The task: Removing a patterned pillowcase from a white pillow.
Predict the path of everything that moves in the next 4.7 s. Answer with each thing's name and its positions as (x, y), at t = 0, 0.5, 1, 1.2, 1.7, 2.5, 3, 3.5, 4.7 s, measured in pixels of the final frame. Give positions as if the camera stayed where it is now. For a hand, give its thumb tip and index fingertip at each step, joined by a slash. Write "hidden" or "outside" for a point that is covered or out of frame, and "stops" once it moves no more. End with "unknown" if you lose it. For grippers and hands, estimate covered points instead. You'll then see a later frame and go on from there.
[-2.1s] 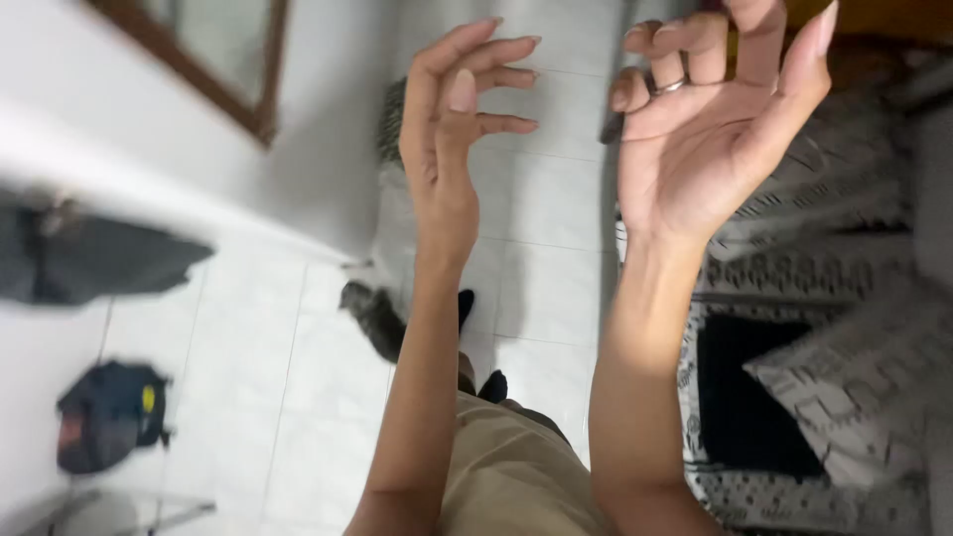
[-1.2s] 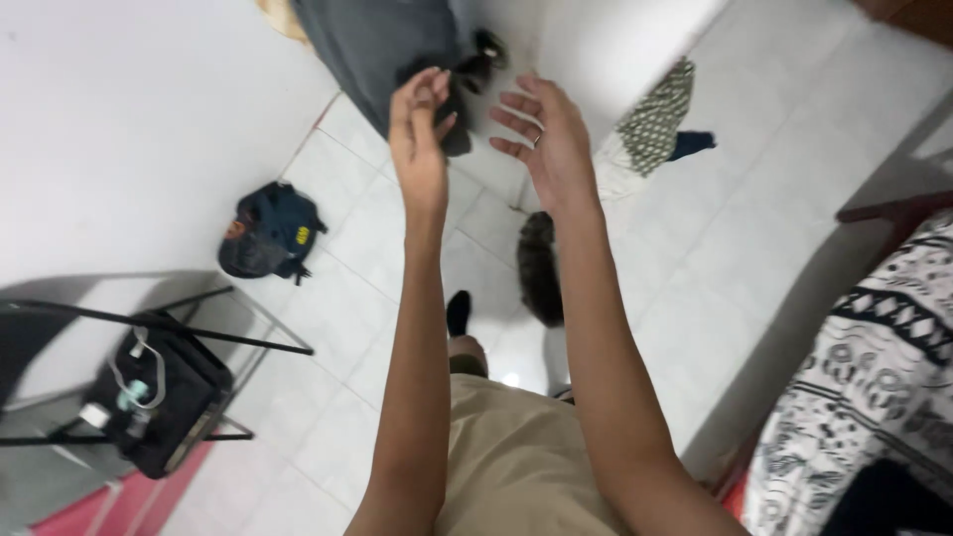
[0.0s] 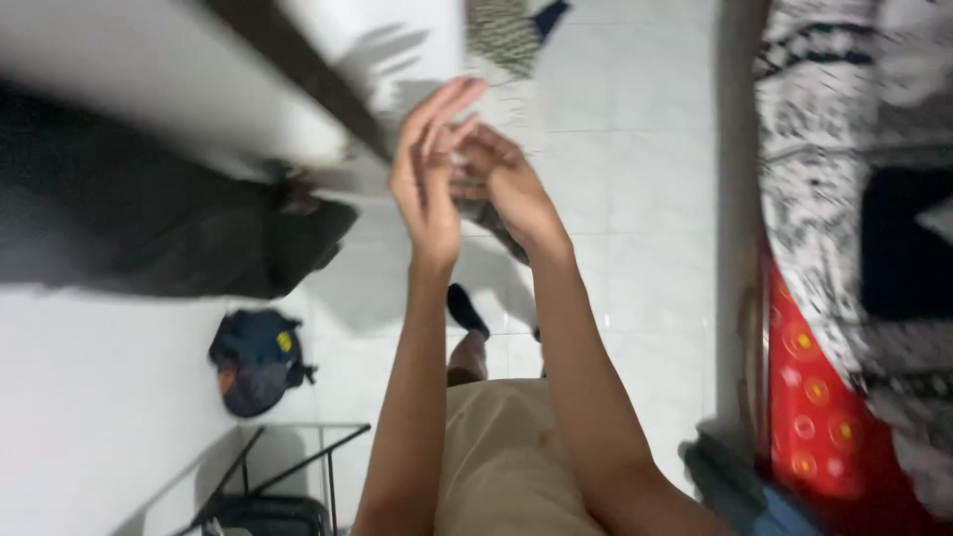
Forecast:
left hand: (434, 137)/(447, 88) (694, 133)/(697, 72) outside outside outside outside (887, 6)/outside outside (853, 395)/(920, 432)
right hand: (467, 145)/(458, 125) (897, 149)/(832, 77) outside outside outside outside outside outside outside

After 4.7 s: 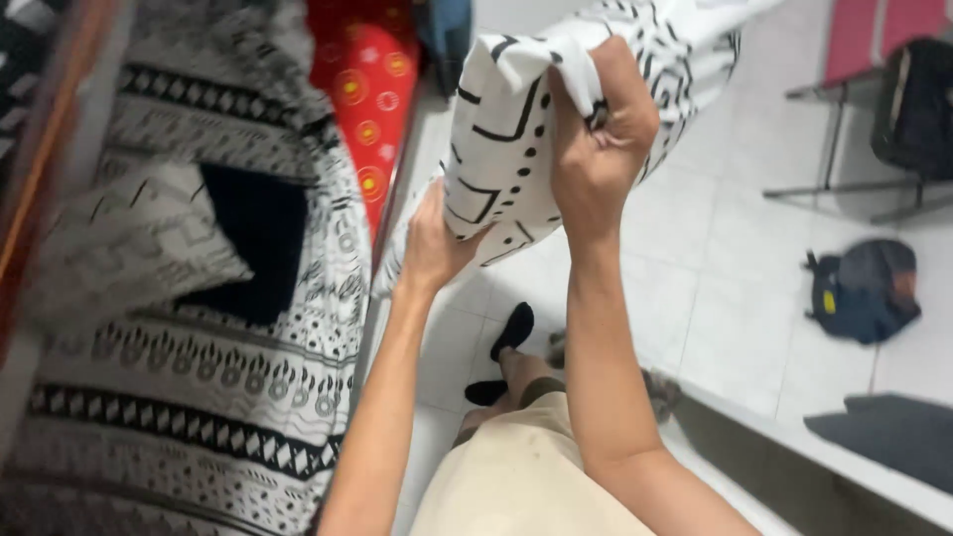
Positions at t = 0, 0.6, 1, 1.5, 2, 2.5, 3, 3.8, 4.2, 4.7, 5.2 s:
black-and-white patterned pillowcase: (551, 127) (707, 133) (791, 26) outside outside outside outside outside outside outside outside
left hand: (496, 222)/(456, 178) (695, 36)/(685, 33) outside outside outside outside outside outside outside outside outside
right hand: (557, 74)/(559, 87) (753, 118)/(791, 74) (757, 126)/(848, 112) outside outside outside unknown

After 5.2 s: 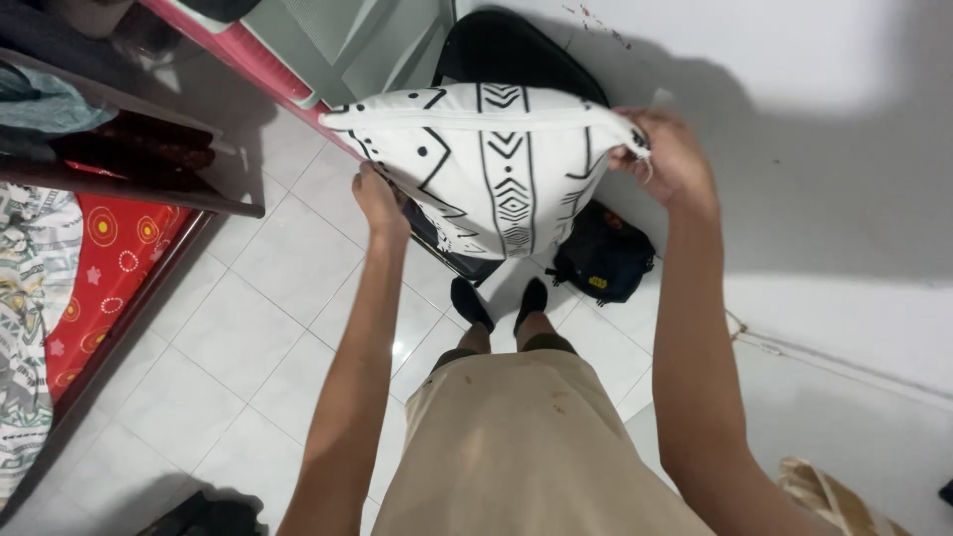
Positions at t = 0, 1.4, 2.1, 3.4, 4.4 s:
black-and-white patterned pillowcase: (491, 164) (479, 120) (483, 123) (455, 72) (455, 72)
white door with metal knob: (826, 439) (826, 439) (826, 439) outside outside
left hand: (380, 155)/(393, 159) (623, 133)/(599, 128) (603, 121)/(600, 131) outside outside
right hand: (639, 114)/(613, 114) (609, 137)/(595, 126) (597, 161)/(597, 150) outside outside

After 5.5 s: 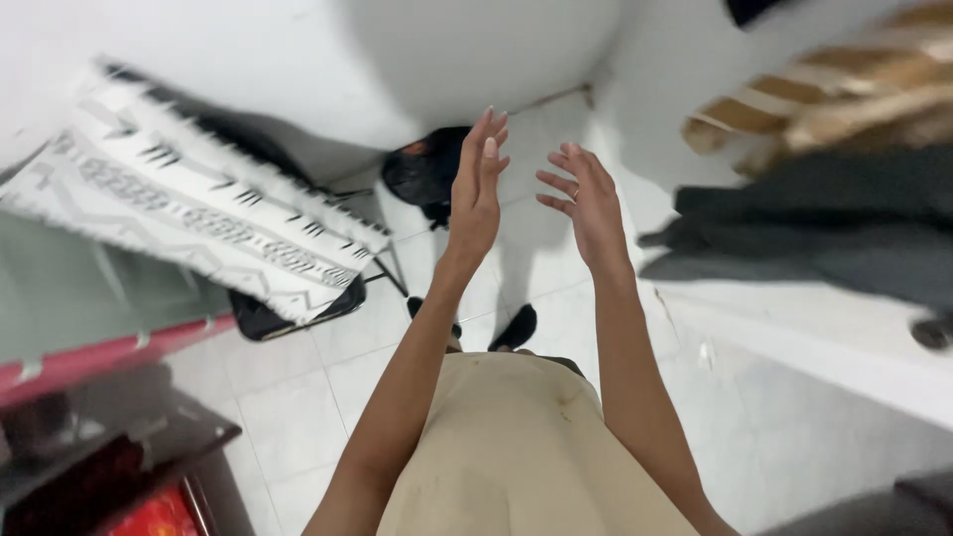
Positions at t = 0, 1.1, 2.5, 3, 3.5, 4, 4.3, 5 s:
black-and-white patterned pillowcase: (201, 208) (123, 186) (56, 241) (113, 253) (137, 255) (156, 265) (176, 272) (223, 258)
left hand: (490, 150)/(492, 112) (107, 120)/(101, 109) (77, 200)/(81, 200) (57, 261)/(65, 267) (28, 326)/(36, 323) (40, 339)/(66, 331) (77, 338)/(71, 344) (150, 300)/(135, 353)
right hand: (578, 151)/(565, 150) (150, 82)/(169, 88) (121, 189)/(120, 183) (167, 190)/(167, 190) (218, 171)/(226, 154) (66, 279)/(53, 260) (73, 313)/(73, 302) (141, 345)/(140, 346)

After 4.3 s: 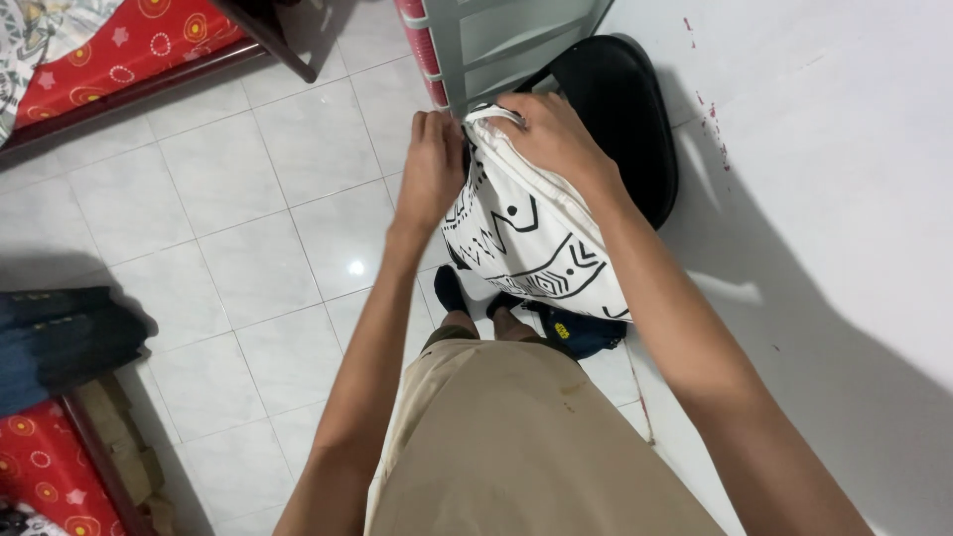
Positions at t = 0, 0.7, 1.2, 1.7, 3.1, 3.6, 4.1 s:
black-and-white patterned pillowcase: (529, 231) (540, 267) (530, 294) (503, 256) (438, 295) (355, 317) (405, 270)
white pillow: hidden (500, 222) (510, 255) (473, 189) (351, 191) (195, 320) (255, 310)
left hand: (461, 130)/(454, 121) (497, 191)/(439, 167) (468, 188)/(462, 189) (391, 121)/(394, 139) (414, 286)/(428, 227) (347, 266)/(345, 235) (209, 231)/(262, 221)
right hand: (489, 119)/(498, 104) (444, 156)/(442, 147) (472, 178)/(478, 181) (510, 182)/(541, 162) (501, 280)/(492, 276) (405, 214)/(390, 217) (408, 162)/(403, 151)

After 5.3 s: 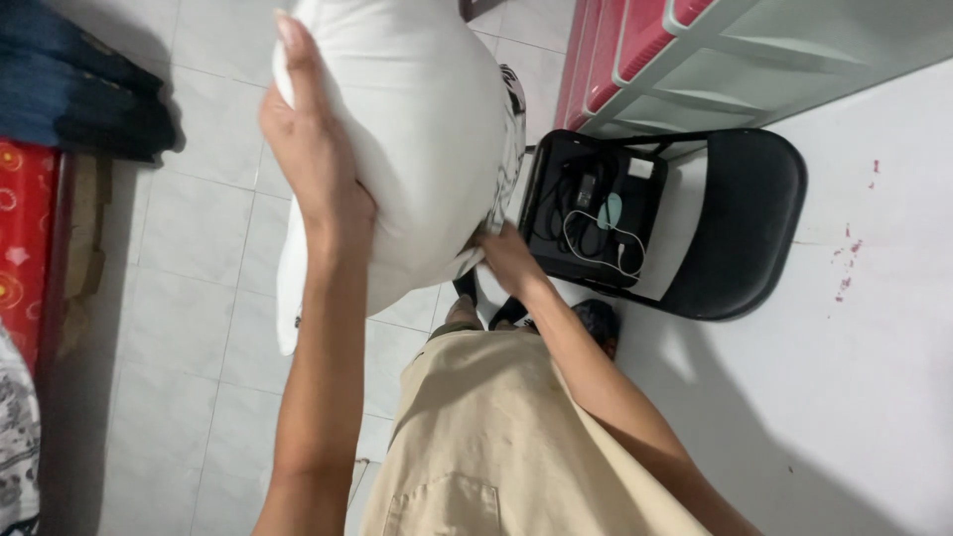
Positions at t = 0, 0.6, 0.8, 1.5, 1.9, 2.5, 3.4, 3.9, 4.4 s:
black-and-white patterned pillowcase: (506, 156) (570, 188) (603, 153) (529, 145) (527, 120) (641, 96) (596, 94) (578, 90) (551, 88)
white pillow: (402, 156) (365, 162) (387, 141) (409, 257) (426, 242) (529, 247) (491, 241) (453, 239) (468, 238)
left hand: (300, 34)/(356, 36) (395, 232)/(401, 149) (422, 224)/(417, 161) (491, 206)/(476, 173) (513, 212)/(505, 179) (457, 295)/(471, 256) (557, 189)/(531, 151) (547, 198)/(537, 161) (526, 221)/(521, 195)
right hand: (479, 231)/(475, 225) (485, 134)/(466, 122) (498, 118)/(481, 113) (495, 215)/(537, 135) (534, 207)/(562, 128) (715, 119)/(752, 82) (582, 173)/(636, 68) (624, 110)/(610, 38) (618, 51)/(621, 59)

